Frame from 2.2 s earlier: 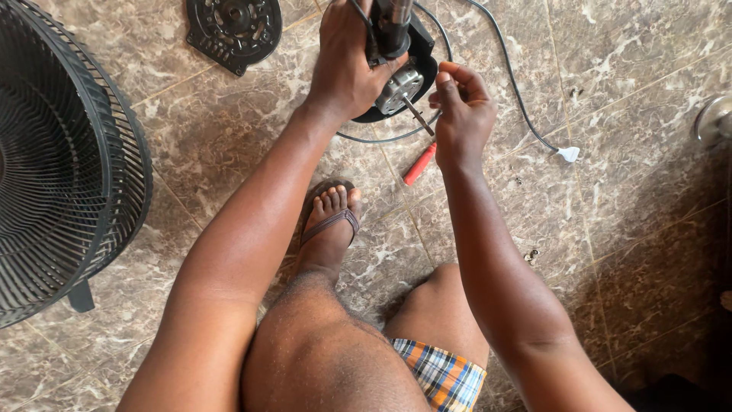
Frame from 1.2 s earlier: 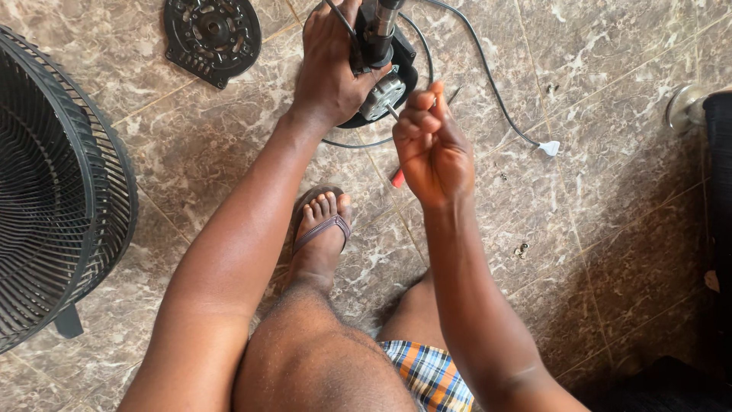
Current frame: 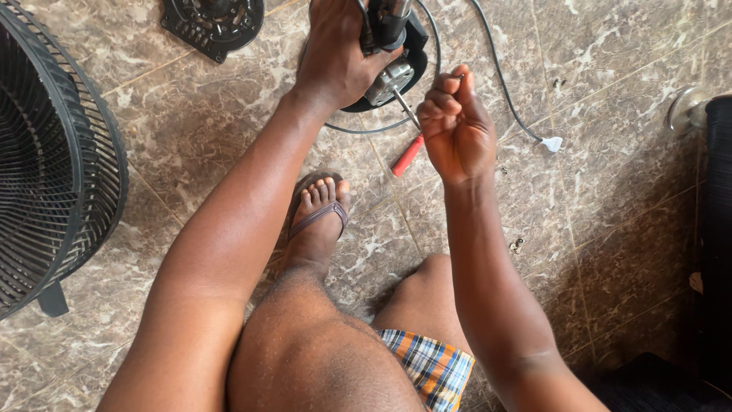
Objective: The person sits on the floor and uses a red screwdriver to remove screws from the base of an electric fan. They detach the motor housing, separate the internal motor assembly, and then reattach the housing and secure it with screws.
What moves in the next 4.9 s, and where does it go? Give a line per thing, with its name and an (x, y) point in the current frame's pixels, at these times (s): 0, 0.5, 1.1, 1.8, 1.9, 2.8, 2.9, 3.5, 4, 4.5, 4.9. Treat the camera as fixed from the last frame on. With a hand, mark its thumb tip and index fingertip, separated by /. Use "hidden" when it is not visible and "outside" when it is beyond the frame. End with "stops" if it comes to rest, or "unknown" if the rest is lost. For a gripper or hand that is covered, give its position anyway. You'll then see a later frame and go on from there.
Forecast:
small metal screw: (461, 77) (476, 87) (512, 109) (536, 119) (537, 122) (525, 136) (496, 120) (402, 66) stops
left hand: (396, 48)/(381, 4) (395, 46)/(380, 10) (396, 48)/(386, 14) (395, 51)/(385, 19) (395, 51)/(384, 17) (394, 48)/(381, 13) (393, 49)/(380, 7) (393, 48)/(375, 6) (393, 51)/outside stops
right hand: (472, 80)/(465, 74) (491, 83)/(478, 83) (529, 106)/(515, 109) (539, 135)/(544, 119) (538, 139)/(544, 124) (535, 143)/(530, 140) (496, 117)/(489, 111) (410, 64)/(406, 61) (404, 66)/(402, 59) (400, 61)/(401, 59) (400, 65)/(398, 65)

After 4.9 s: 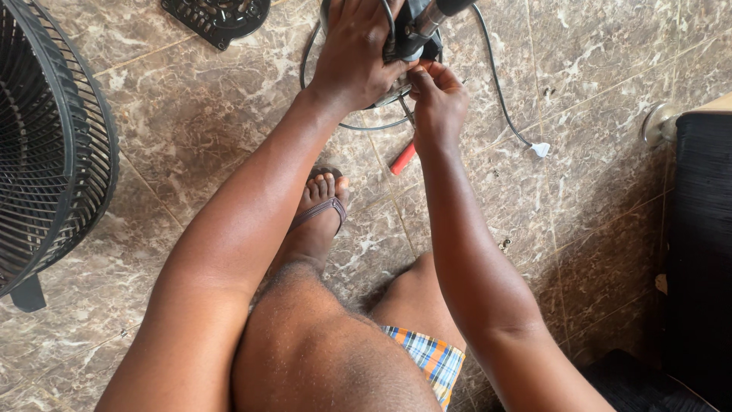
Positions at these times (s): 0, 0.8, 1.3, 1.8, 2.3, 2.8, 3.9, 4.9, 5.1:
left hand: (414, 58)/outside (413, 51)/(406, 9) (413, 53)/(404, 12) (412, 52)/(404, 18) (411, 52)/(405, 10) (409, 56)/(403, 5) (406, 60)/(394, 30) (407, 56)/outside (406, 57)/(406, 12)

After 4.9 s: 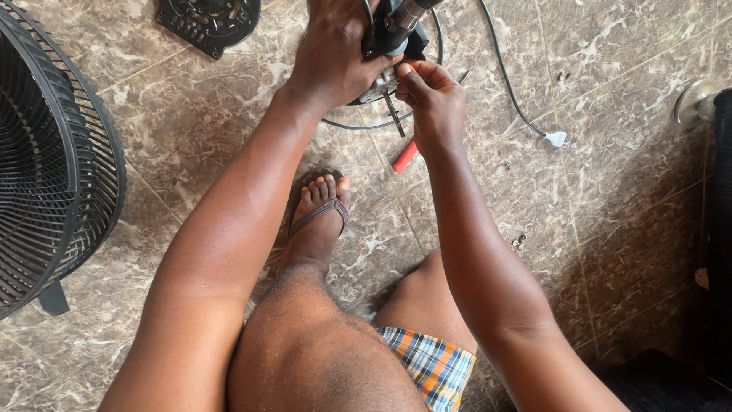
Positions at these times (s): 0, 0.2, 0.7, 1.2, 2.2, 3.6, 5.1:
red screwdriver: (412, 148) (412, 148) (412, 148) (545, 49) (579, 30) (504, 14) (498, 23)
left hand: (395, 53)/outside (395, 54)/(390, 8) (396, 56)/(387, 9) (399, 56)/outside (392, 58)/outside (394, 60)/outside (395, 59)/outside
right hand: (403, 68)/(404, 68) (405, 72)/(405, 69) (429, 121)/(453, 124) (513, 112)/(541, 87) outside outside outside

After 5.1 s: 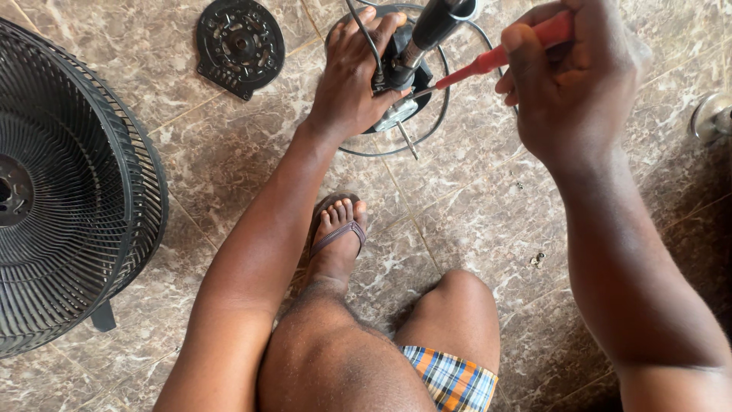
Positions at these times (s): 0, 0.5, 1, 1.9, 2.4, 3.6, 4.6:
right hand: (524, 23)/(530, 27) (531, 26)/(531, 31) (530, 23)/(531, 27) (531, 27)/(524, 30) (534, 24)/(529, 27) (514, 50)/(529, 35) (535, 54)/(545, 41)

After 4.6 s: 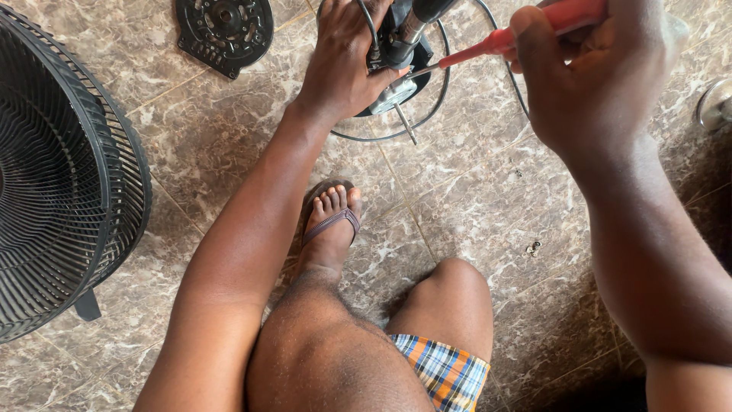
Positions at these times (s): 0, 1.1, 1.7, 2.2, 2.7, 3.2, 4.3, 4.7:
red screwdriver: (489, 45) (493, 38) (491, 39) (488, 37) (475, 42) (451, 50) (454, 39) (448, 43)
fan motor in black housing with pole: (391, 66) (391, 65) (389, 66) (389, 65) (389, 66) (383, 67) (379, 57) (378, 60)
right hand: (550, 25)/(563, 9) (563, 8)/(557, 3) (558, 2)/(544, 19) outside/(545, 0) (527, 21)/(529, 9) (471, 31)/(488, 23) (481, 12)/(510, 22) (479, 5)/outside

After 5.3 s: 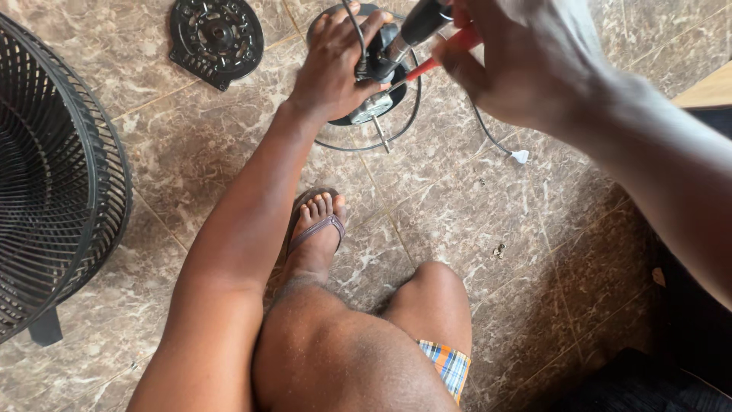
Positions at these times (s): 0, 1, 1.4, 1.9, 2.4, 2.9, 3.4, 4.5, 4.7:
red screwdriver: (435, 61) (445, 62) (446, 74) (457, 70) (451, 69) (437, 73) (443, 74) (434, 65) (440, 64)
left hand: (387, 90)/(376, 11) (389, 94)/(381, 18) (387, 100)/(383, 29) (386, 102)/(381, 26) stops
right hand: (454, 45)/(467, 22) (466, 38)/(481, 33) (473, 39)/(491, 75) (465, 60)/(480, 56) (477, 26)/(489, 32) (467, 46)/(487, 59) (469, 57)/(471, 60) (450, 31)/(470, 34) (450, 27)/(472, 35)

